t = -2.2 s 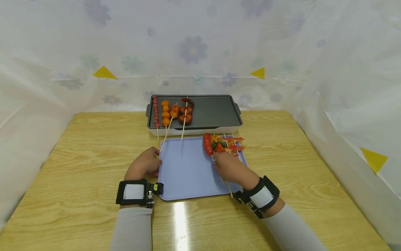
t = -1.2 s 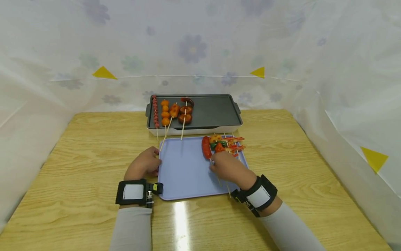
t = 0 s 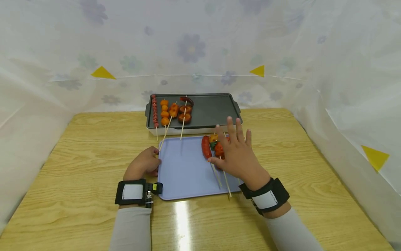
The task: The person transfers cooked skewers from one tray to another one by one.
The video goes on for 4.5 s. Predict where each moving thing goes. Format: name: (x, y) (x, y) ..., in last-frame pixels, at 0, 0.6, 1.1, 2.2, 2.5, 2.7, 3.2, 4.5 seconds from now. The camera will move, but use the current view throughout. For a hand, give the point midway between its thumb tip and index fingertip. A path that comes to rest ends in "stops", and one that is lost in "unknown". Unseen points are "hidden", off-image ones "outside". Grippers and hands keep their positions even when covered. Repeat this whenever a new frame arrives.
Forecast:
left hand: (161, 158) (161, 158) (162, 158) (162, 158) (162, 159) (162, 159) (161, 159) (179, 124)
right hand: (216, 144) (249, 134) (246, 151) (245, 157) stops

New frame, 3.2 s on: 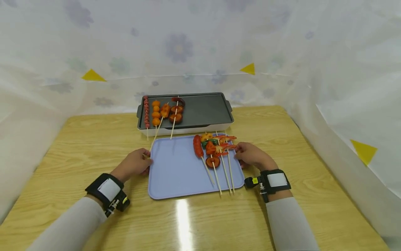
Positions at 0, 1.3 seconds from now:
left hand: (153, 159) (169, 124)

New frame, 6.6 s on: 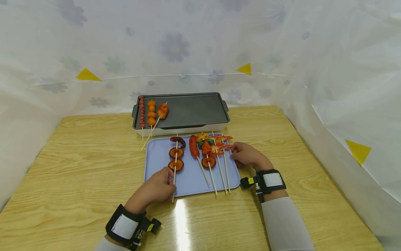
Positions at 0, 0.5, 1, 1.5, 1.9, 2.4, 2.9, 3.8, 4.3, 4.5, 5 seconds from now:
left hand: (176, 183) (179, 183) (181, 183) (176, 166) (178, 155) (159, 134) (157, 130) (152, 135) (160, 147) (162, 149) (165, 152)

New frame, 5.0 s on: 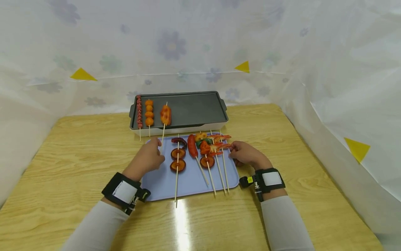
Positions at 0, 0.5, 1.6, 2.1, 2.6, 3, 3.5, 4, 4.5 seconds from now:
orange chicken wing skewer: (166, 116) (163, 114) (160, 132) (161, 143) (164, 151) (166, 152) (166, 152) (171, 152) (170, 153)
left hand: (163, 153) (162, 155) (160, 177) (160, 187) (162, 189) (164, 190) (167, 190) (170, 190) (170, 175)

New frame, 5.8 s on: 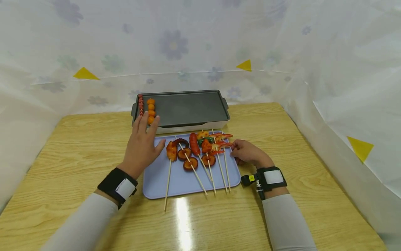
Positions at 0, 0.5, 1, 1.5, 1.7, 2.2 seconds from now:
left hand: (163, 129) (154, 123) (151, 132) stops

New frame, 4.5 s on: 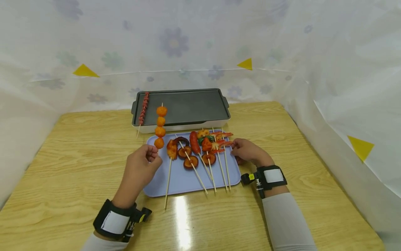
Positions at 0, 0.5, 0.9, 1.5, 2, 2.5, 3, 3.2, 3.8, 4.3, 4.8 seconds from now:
orange meatball skewer: (160, 128) (160, 146) (160, 153) (163, 157) stops
left hand: (159, 156) (156, 173) (157, 178) (163, 183) (163, 181) (167, 169) (157, 153) (144, 137) (139, 127) (142, 134) (143, 135)

